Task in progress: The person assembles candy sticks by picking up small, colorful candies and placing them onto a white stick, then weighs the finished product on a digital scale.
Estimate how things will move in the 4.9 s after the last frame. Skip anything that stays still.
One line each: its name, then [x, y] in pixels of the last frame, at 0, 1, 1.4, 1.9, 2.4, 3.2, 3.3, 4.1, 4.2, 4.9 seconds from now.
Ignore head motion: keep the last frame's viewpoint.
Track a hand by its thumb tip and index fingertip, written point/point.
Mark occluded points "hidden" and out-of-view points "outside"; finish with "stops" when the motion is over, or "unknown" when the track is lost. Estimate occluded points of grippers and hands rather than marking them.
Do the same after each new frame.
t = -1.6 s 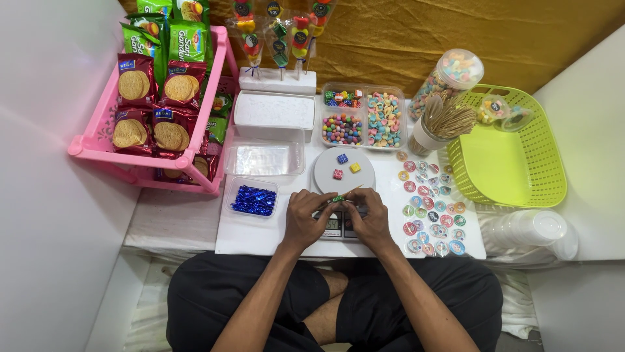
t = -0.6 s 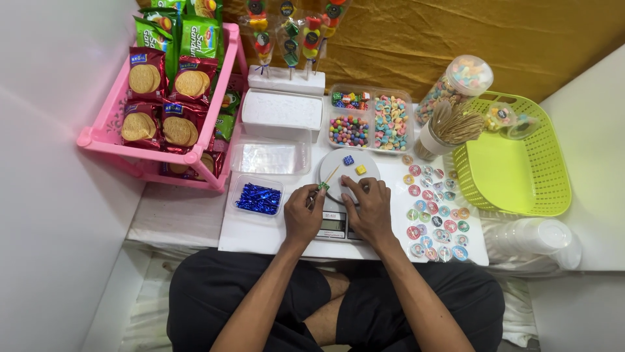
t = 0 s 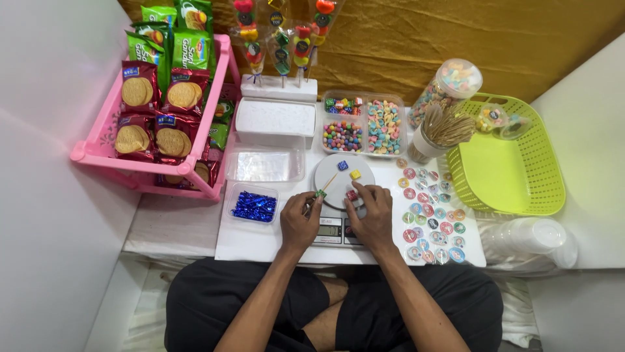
wooden skewer stick: [324, 188] [330, 195] [333, 198] stops
green wrapped candy: [320, 194] [326, 200] [329, 202] stops
red wrapped candy: [352, 195] [360, 182] [360, 183] [359, 185] [357, 185] [353, 188] [353, 188] [349, 190] stops
left hand: [320, 197]/[317, 197] [325, 203]/[323, 202] [329, 204]/[326, 204] stops
right hand: [346, 199]/[352, 185] [364, 188]/[362, 175] [361, 189]/[362, 180] [361, 190]/[360, 180] [361, 191]/[360, 181] [356, 193]/[355, 183] [356, 193]/[354, 183] [351, 194]/[350, 183] stops

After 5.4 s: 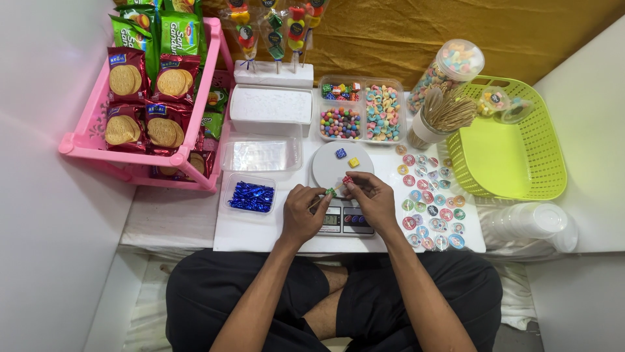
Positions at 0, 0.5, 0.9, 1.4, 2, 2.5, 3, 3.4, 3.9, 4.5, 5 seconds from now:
red wrapped candy: [348, 180] [345, 181] [343, 182] [340, 184] [336, 187] [336, 187] [330, 182] [329, 180] [330, 180] [331, 182] [334, 184]
yellow wrapped candy: [353, 162] [353, 162] [353, 162] [353, 162] [353, 162] [353, 162] [353, 162] [355, 167] [357, 172] [360, 179] [365, 175]
right hand: [347, 185]/[347, 173] [345, 187]/[345, 175] [344, 187]/[344, 176] [342, 191]/[341, 177] [338, 193]/[337, 181] [338, 194]/[337, 181] [359, 185]/[358, 165] [351, 179]/[351, 158] [354, 180]/[352, 173] [359, 181]/[357, 173] [365, 176]/[365, 170]

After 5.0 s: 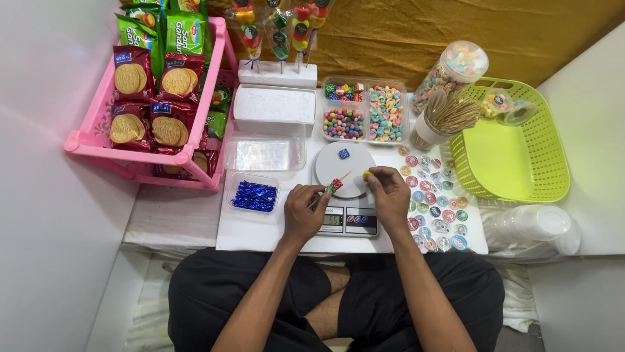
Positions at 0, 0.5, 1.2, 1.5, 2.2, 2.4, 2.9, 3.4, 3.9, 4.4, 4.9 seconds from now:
yellow wrapped candy: [367, 175] [368, 173] [363, 175] [362, 175] [359, 176] [358, 177] [356, 178] [353, 180] [352, 181] [349, 182] [347, 184]
right hand: [368, 177]/[368, 170] [371, 177]/[371, 164] [365, 180]/[367, 171] [366, 180]/[367, 171] [363, 181]/[363, 174] [361, 182]/[362, 174] [360, 183]/[360, 176] [355, 184]/[357, 177] [355, 185]/[355, 179] [352, 186]/[352, 180] [351, 187]/[348, 181]

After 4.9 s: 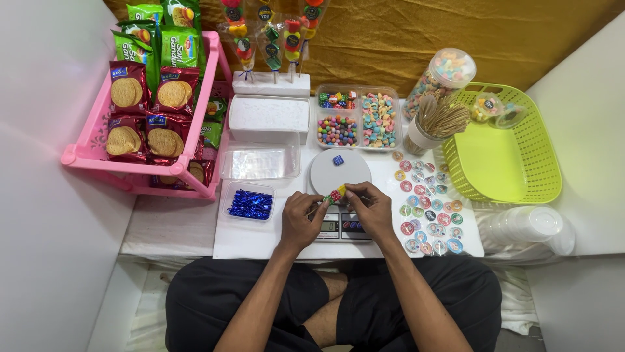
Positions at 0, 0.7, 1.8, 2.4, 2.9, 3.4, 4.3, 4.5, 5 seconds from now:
wooden skewer stick: [333, 197] [332, 195] [319, 185] [321, 187] [324, 187] [331, 192] [334, 197] stops
green wrapped candy: [328, 199] [328, 197] [317, 188] [319, 190] [321, 190] [327, 195] stops
red wrapped candy: [335, 196] [334, 194] [321, 182] [324, 184] [326, 184] [333, 190] [337, 195] stops
yellow wrapped candy: [342, 190] [341, 188] [326, 175] [329, 178] [332, 178] [339, 184] [345, 190] stops
blue wrapped candy: [338, 160] [338, 160] [342, 172] [346, 185] [355, 183] [366, 176] [355, 183] stops
left hand: [328, 200]/[326, 201] [327, 198]/[324, 200] [315, 190]/[314, 193] [318, 192]/[316, 195] [320, 192]/[318, 195] [326, 196]/[322, 198] [331, 201]/[326, 202] stops
right hand: [346, 193]/[343, 187] [346, 192]/[344, 183] [342, 186]/[339, 175] [346, 189]/[349, 179] [355, 188]/[356, 179] [366, 183]/[372, 175] [358, 186]/[358, 176] [355, 188]/[356, 178] [352, 189]/[353, 179]

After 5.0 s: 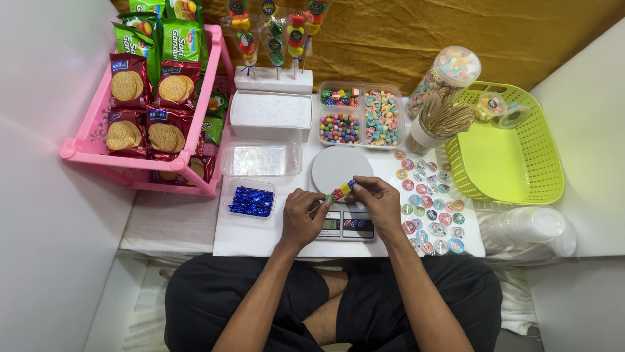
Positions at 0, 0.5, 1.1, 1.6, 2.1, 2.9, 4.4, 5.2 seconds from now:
wooden skewer stick: [335, 196] [334, 196] [333, 197] [333, 197] [333, 195] [331, 195] [333, 176] [333, 176]
green wrapped candy: [331, 198] [329, 198] [329, 200] [328, 200] [327, 198] [326, 199] [331, 176] [331, 176]
red wrapped candy: [338, 194] [336, 195] [336, 196] [335, 196] [334, 194] [333, 194] [338, 171] [338, 171]
yellow wrapped candy: [345, 189] [343, 190] [343, 191] [342, 191] [341, 189] [339, 189] [344, 167] [344, 167]
blue wrapped candy: [352, 183] [350, 184] [348, 185] [349, 185] [348, 183] [346, 183] [350, 162] [350, 162]
left hand: [331, 199]/[327, 200] [329, 199]/[326, 201] [330, 199]/[326, 202] [329, 199]/[325, 202] [328, 198]/[325, 200] [325, 196]/[324, 201] [310, 187]/[309, 186] [311, 194]/[305, 183]
right hand: [354, 188]/[355, 178] [352, 188]/[352, 179] [351, 188]/[352, 179] [349, 189]/[351, 179] [351, 187]/[351, 177] [349, 189]/[349, 181] [373, 182]/[377, 169] [373, 183]/[377, 174]

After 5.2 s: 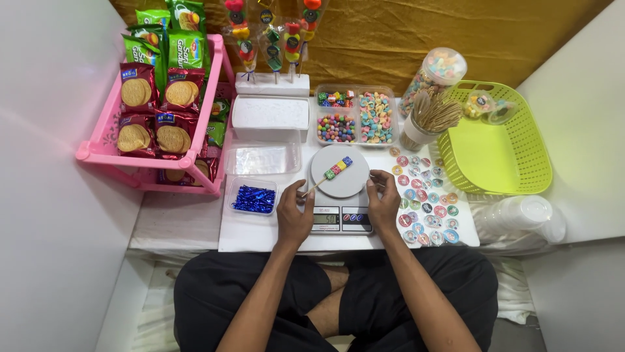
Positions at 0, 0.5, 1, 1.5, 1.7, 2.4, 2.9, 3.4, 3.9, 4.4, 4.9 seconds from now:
left hand: [311, 192]/[304, 183] [306, 191]/[303, 188] [306, 192]/[304, 192] [308, 193]/[307, 193] [307, 193]/[306, 192] [308, 193]/[307, 193] [308, 194]/[307, 193] [307, 192]/[305, 192] [307, 192]/[304, 196] [311, 194]/[314, 200] [323, 198]/[326, 202]

